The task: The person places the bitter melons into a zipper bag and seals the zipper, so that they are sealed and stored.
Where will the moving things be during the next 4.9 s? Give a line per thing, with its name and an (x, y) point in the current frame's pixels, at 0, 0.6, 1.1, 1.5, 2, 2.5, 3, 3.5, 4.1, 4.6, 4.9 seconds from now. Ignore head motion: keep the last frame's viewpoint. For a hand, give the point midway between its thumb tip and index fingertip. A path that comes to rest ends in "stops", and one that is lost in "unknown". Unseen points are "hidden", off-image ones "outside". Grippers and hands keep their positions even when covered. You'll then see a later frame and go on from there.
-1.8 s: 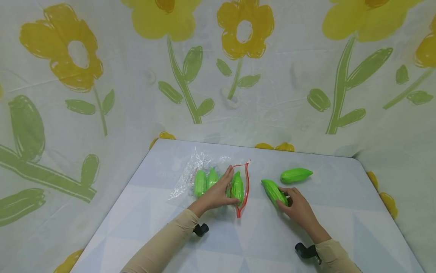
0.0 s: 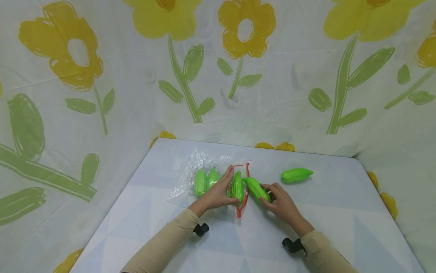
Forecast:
green bitter melon: (257, 190) (251, 190) (248, 189) (246, 190) (245, 190) (240, 190) stops
right hand: (259, 193) (253, 193) (249, 192) (247, 192) (245, 192) (241, 194) (239, 195) (240, 195) (248, 196) (263, 194) (274, 192)

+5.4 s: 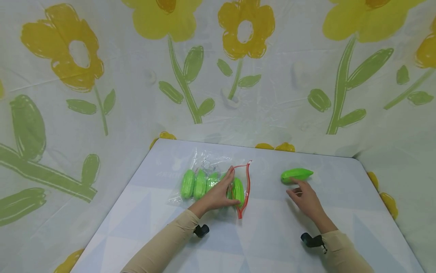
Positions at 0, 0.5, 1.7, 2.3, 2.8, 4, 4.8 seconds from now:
green bitter melon: (296, 176) (296, 176) (295, 174) (289, 186) (285, 193) (284, 192) (274, 192)
right hand: (289, 185) (296, 179) (294, 179) (291, 192) (287, 200) (289, 199) (279, 198)

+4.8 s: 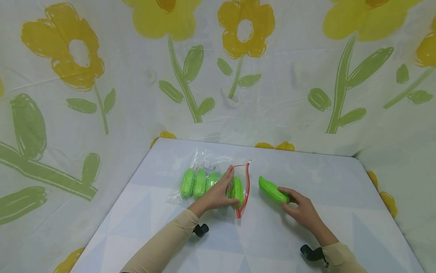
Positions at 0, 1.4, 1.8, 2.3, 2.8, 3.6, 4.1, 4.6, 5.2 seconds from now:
green bitter melon: (273, 191) (256, 193) (253, 185) (247, 182) (244, 180) (242, 182) (239, 180) stops
right hand: (279, 197) (261, 197) (257, 190) (251, 184) (246, 181) (245, 182) (244, 181) (245, 183) (248, 185)

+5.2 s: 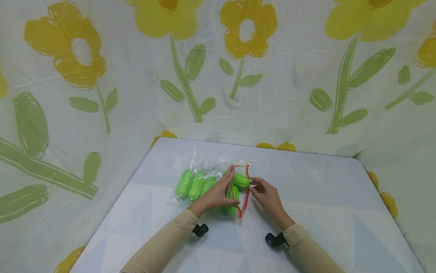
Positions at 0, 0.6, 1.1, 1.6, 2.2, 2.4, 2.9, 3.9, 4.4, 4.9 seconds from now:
green bitter melon: (238, 180) (230, 176) stops
right hand: (249, 185) (241, 184) (239, 184) (244, 185) (250, 186) (251, 185) (256, 181) (253, 164) stops

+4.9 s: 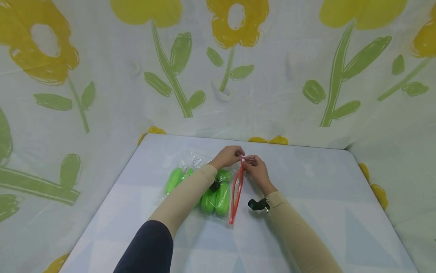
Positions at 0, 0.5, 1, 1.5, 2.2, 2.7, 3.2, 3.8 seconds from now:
right hand: (242, 161) (242, 165) (241, 167) (239, 167) (238, 183) (236, 204) (237, 220) (242, 212)

